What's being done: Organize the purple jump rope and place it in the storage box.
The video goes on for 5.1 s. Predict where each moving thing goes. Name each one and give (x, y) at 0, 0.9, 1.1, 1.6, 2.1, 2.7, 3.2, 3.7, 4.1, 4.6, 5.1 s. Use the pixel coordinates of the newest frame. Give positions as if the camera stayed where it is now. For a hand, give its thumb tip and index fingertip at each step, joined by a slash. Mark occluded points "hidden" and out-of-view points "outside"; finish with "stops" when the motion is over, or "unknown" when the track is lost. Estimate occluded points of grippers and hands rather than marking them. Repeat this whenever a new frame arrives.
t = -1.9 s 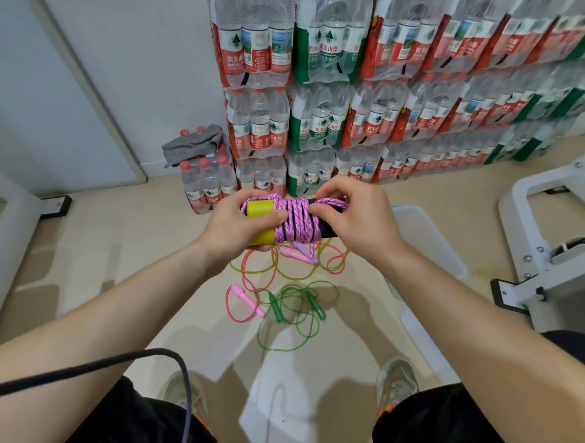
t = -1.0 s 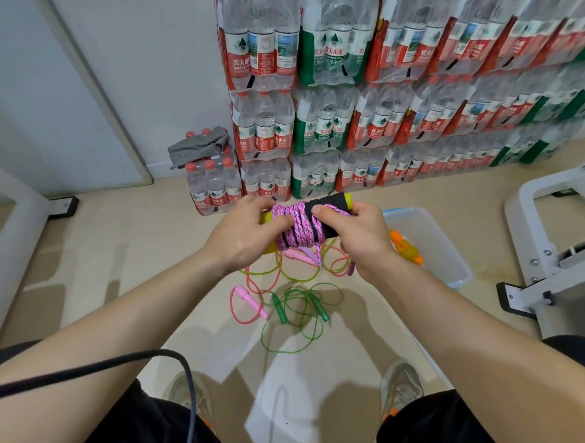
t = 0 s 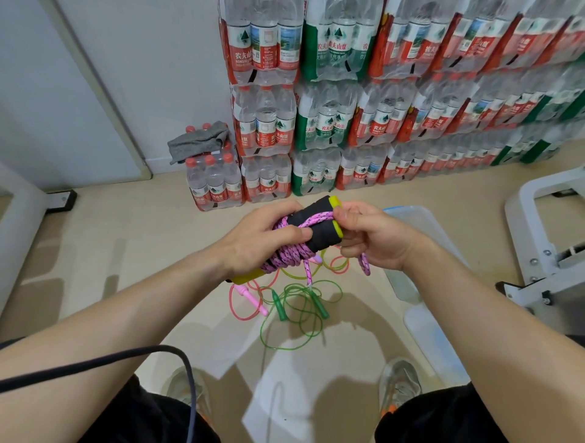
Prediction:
purple jump rope with yellow-black handles: (292, 245) (299, 240) (301, 240) (291, 252) (284, 248) (293, 250) (290, 248) (294, 250) (279, 235) (279, 233) (274, 243)
left hand: (313, 234)/(308, 230) (311, 208)/(312, 217) (309, 209)/(313, 219) (307, 209)/(305, 229) (298, 205)/(296, 220) (296, 212)/(295, 232) (304, 209)/(296, 230) (305, 213)/(322, 230) (286, 189)/(293, 209) (282, 195)/(291, 218) (276, 207)/(284, 226)
right hand: (331, 213)/(326, 226) (315, 215)/(308, 208) (313, 226)/(306, 217) (315, 236)/(327, 231) (299, 216)/(301, 235) (303, 217)/(299, 223) (304, 212)/(302, 220) (305, 206)/(316, 224) (302, 222)/(298, 218) (303, 225)/(294, 213) (285, 243)/(291, 261)

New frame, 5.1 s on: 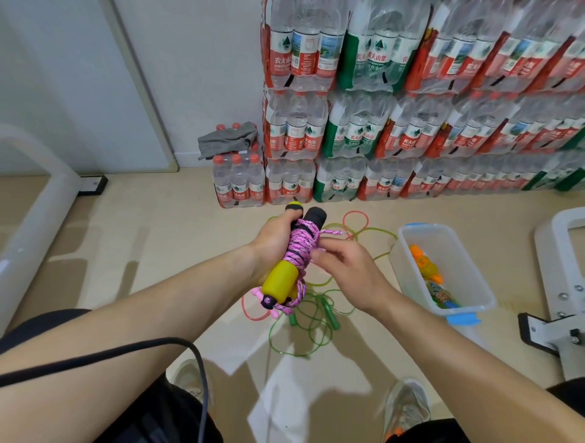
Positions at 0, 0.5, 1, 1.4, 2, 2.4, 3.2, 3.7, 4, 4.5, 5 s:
purple jump rope with yellow-black handles: (299, 248) (325, 230) (312, 238) (311, 254) (323, 251) (332, 254) (327, 251) (329, 253) (330, 253) (330, 256) (326, 262)
left hand: (304, 213)/(310, 232) (318, 189)/(322, 204) (321, 235)/(312, 221) (320, 243)/(314, 250) (325, 240)/(319, 215) (338, 235)/(318, 215) (323, 212)/(319, 206) (329, 215)/(324, 209) (324, 217)/(333, 216) (326, 221)/(329, 218) (324, 232)/(321, 227)
right hand: (311, 250)/(316, 269) (343, 214)/(349, 247) (329, 251)/(320, 269) (342, 261)/(324, 263) (341, 214)/(333, 212) (343, 216)/(333, 196) (348, 217)/(339, 214) (345, 225)/(336, 217) (347, 222)/(341, 215) (342, 226)/(345, 222) (334, 233)/(341, 229)

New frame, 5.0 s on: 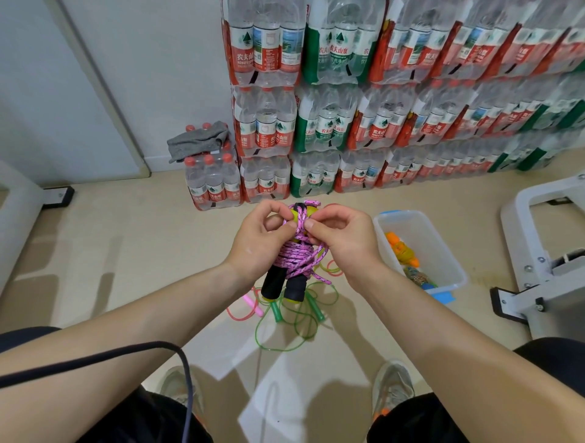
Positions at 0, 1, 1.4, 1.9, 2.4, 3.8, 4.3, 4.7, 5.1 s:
purple jump rope with yellow-black handles: (298, 255) (304, 263) (298, 262) (302, 261) (305, 263) (313, 272) (329, 271) (367, 273) (396, 271)
left hand: (294, 225)/(291, 220) (298, 236)/(290, 232) (294, 237)/(293, 231) (304, 232)/(297, 229) (288, 229)/(289, 229) (295, 220)/(293, 214) (314, 211)/(318, 207) (363, 207)/(353, 207) (408, 239)/(396, 244)
right hand: (305, 225)/(310, 221) (307, 236)/(311, 231) (304, 237)/(301, 237) (301, 236)/(318, 223) (299, 225)/(325, 218) (297, 239)/(307, 246) (320, 243)/(324, 251) (371, 231)/(360, 242) (422, 234)/(406, 241)

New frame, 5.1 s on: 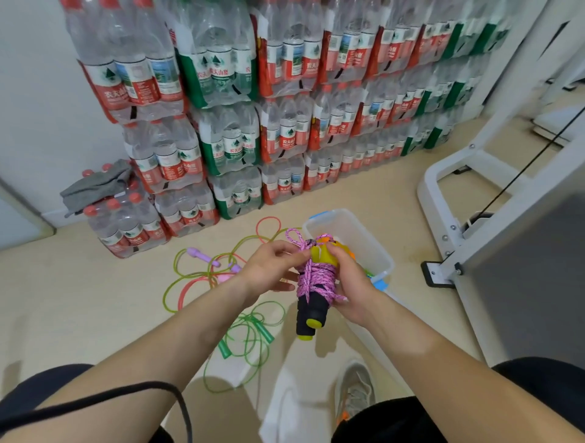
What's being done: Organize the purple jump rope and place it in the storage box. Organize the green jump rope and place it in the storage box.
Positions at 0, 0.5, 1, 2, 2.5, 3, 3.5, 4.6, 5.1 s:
purple jump rope with yellow-black handles: (316, 281) (341, 246) (345, 240) (346, 258) (346, 258) (346, 258) (346, 258) hidden hidden
green jump rope with green handles: (243, 340) (243, 340) (243, 340) (243, 340) (243, 340) (254, 343) (253, 337) (214, 318) (215, 302)
left hand: (311, 252)/(303, 258) (329, 235)/(330, 234) (339, 227)/(343, 229) (271, 269)/(270, 275) (196, 347)/(197, 358) (218, 344)/(217, 350) (222, 326)/(226, 335) (156, 231)/(170, 248) (168, 209)/(198, 233)
right hand: (324, 243)/(311, 254) (338, 241)/(343, 233) (344, 234)/(354, 228) (299, 259)/(298, 266) (253, 323)/(250, 327) (261, 332)/(267, 323) (269, 320)/(270, 321) (205, 274)/(206, 267) (192, 226)/(185, 246)

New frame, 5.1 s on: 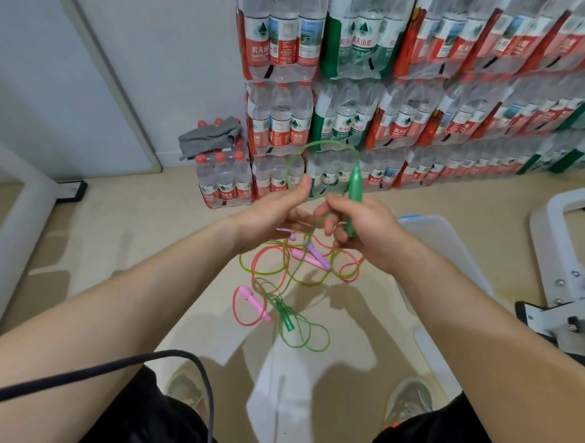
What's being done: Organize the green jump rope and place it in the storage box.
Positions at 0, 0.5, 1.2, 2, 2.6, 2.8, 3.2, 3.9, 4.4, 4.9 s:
green jump rope with green handles: (297, 274) (296, 289) (299, 286) (302, 281) (306, 276) (302, 272) (302, 277) (308, 258) (309, 266) (314, 262)
left hand: (312, 174)/(319, 205) (295, 211)/(303, 228) (323, 268)/(317, 279) (327, 203)/(338, 215) (305, 199)/(318, 204) (281, 177)/(296, 185) (326, 236)/(323, 254) (289, 176)/(308, 205) (315, 236)/(319, 251) (283, 176)/(301, 200)
right hand: (326, 196)/(315, 215) (352, 209)/(340, 219) (353, 186)/(347, 190) (335, 201)/(329, 206) (333, 234)/(323, 236) (316, 234)/(311, 243) (347, 189)/(337, 191) (329, 214)/(322, 225) (369, 182)/(355, 185) (324, 217)/(317, 226)

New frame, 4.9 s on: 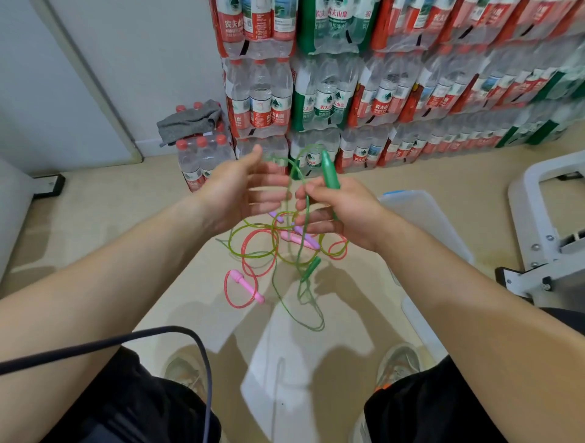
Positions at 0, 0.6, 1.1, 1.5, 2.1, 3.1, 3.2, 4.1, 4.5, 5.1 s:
green jump rope with green handles: (302, 239) (299, 243) (299, 239) (302, 237) (293, 231) (274, 242) (271, 240) (275, 251) (272, 254) (274, 260)
left hand: (263, 150)/(282, 174) (302, 197)/(304, 212) (262, 148)/(282, 173) (301, 208)/(310, 216) (293, 173)/(306, 198) (287, 194)/(298, 206) (291, 200)/(297, 212) (292, 210)/(310, 225) (292, 226)/(302, 241) (293, 234)/(301, 252)
right hand: (305, 188)/(299, 197) (350, 156)/(343, 157) (305, 184)/(299, 191) (331, 154)/(317, 166) (303, 183)/(297, 186) (292, 214)/(302, 219) (298, 201)/(300, 192) (299, 205)/(302, 206) (295, 204)/(298, 214) (292, 212)/(304, 213)

